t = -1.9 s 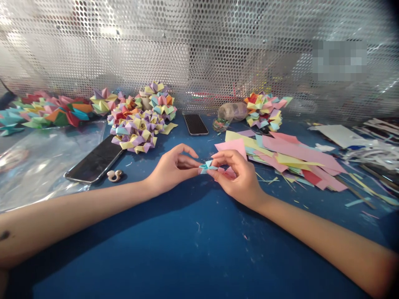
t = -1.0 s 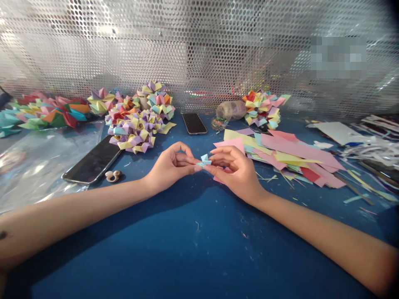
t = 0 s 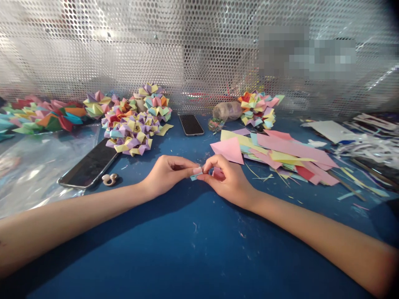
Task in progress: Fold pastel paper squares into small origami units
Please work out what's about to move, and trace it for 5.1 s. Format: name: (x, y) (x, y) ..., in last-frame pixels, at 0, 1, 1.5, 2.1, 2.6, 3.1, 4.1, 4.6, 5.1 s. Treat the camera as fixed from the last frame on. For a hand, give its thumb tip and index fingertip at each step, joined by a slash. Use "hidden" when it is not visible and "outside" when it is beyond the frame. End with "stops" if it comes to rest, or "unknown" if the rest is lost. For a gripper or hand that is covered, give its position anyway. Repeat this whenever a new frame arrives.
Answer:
small light blue origami unit: (196, 174) (180, 144) (199, 158) (222, 174) hidden hidden hidden hidden (183, 158)
pink paper square: (228, 149) (228, 149) (228, 149) (226, 158) (193, 156) (199, 162) (213, 156) (206, 164) (207, 167)
bunch of small pink origami units: (218, 174) (218, 174) (224, 175) (218, 176) (183, 169) (186, 177) (178, 153) stops
left hand: (201, 171)/(202, 172) (179, 145)/(179, 144) (230, 165)/(224, 162) (224, 177)/(228, 176) (187, 174)/(192, 173) (201, 168)/(214, 161) (216, 161)/(213, 160) (196, 147)/(205, 146) (218, 182)/(214, 155)
right hand: (198, 176)/(205, 172) (241, 162)/(260, 171) (279, 133)/(280, 136) (244, 146)/(237, 137) (292, 129)/(289, 125) (290, 135)/(284, 132) (232, 170)/(221, 157) (222, 176)/(213, 170) (213, 170)/(216, 173)

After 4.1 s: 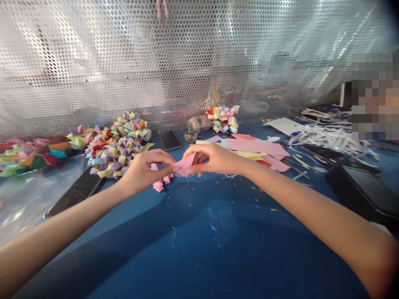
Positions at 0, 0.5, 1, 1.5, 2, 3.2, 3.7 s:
pink paper square: (186, 165) (183, 173) (185, 175) (183, 176) (187, 182) (191, 173) (187, 173)
left hand: (178, 169)/(177, 169) (162, 162)/(174, 158) (183, 185)/(181, 165) (180, 180)/(179, 164) (184, 189)/(183, 166) (173, 169)/(180, 165) (181, 177)/(182, 180)
right hand: (189, 174)/(182, 165) (185, 180)/(181, 177) (182, 177)/(188, 179) (183, 174)/(193, 172) (181, 177)/(184, 172) (189, 162)/(193, 168) (186, 167)/(190, 166)

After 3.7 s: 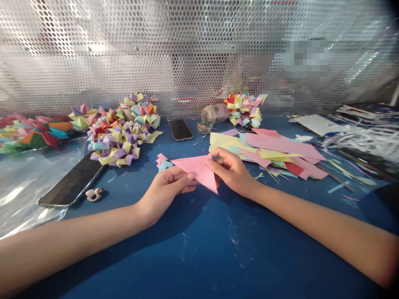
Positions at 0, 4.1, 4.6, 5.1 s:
pink paper square: (201, 169) (197, 178) (197, 178) (197, 167)
right hand: (204, 164)/(209, 162) (207, 178)/(217, 182) (207, 178)/(217, 182) (205, 171)/(215, 175)

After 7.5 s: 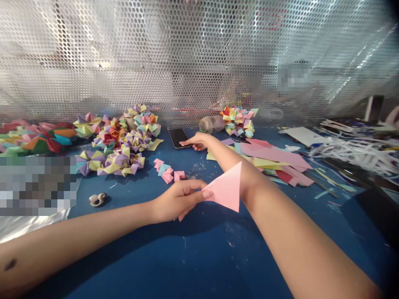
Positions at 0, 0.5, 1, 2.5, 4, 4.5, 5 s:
pink paper square: (227, 189) (226, 188) (216, 173) (204, 179) (207, 178) (208, 179) (209, 179)
left hand: (211, 192)/(210, 203) (212, 191)/(209, 202) (207, 179)/(203, 190) (202, 172)/(196, 191) (207, 183)/(207, 175) (204, 177)/(209, 175) (202, 175)/(208, 175)
right hand: (185, 144)/(187, 145) (179, 140)/(190, 145) (223, 120)/(208, 146) (218, 172)/(217, 167) (210, 182)/(218, 185) (213, 179)/(219, 177) (213, 177)/(220, 174)

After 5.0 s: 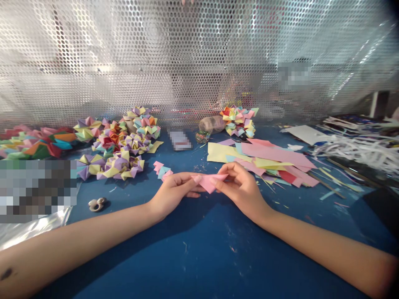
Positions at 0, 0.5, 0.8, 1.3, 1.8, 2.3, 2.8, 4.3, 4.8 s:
left hand: (202, 178)/(208, 177) (204, 180)/(210, 178) (206, 186)/(211, 183) (204, 182)/(203, 182) (210, 188)/(203, 183) (209, 186)/(203, 180) (210, 188)/(204, 182) (204, 178)/(203, 185) (208, 185)/(195, 192)
right hand: (213, 180)/(221, 176) (216, 175)/(224, 172) (218, 173)/(224, 169) (212, 182)/(211, 168) (218, 176)/(217, 167) (214, 181)/(208, 174) (213, 180)/(208, 175) (213, 180)/(212, 172) (211, 179)/(209, 167)

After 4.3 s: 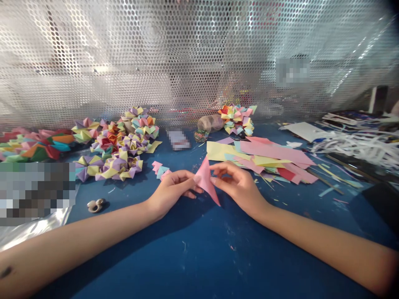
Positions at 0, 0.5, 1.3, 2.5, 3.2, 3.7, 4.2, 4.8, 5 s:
left hand: (202, 177)/(201, 184) (206, 184)/(193, 191) (195, 178)/(186, 183) (199, 186)/(185, 183) (206, 187)/(204, 183) (207, 187)/(204, 184) (205, 187)/(202, 178) stops
right hand: (212, 178)/(211, 170) (209, 178)/(208, 166) (218, 182)/(208, 173) (208, 185)/(223, 180) (208, 188)/(217, 181) (208, 192)/(215, 184) (211, 186)/(216, 177) stops

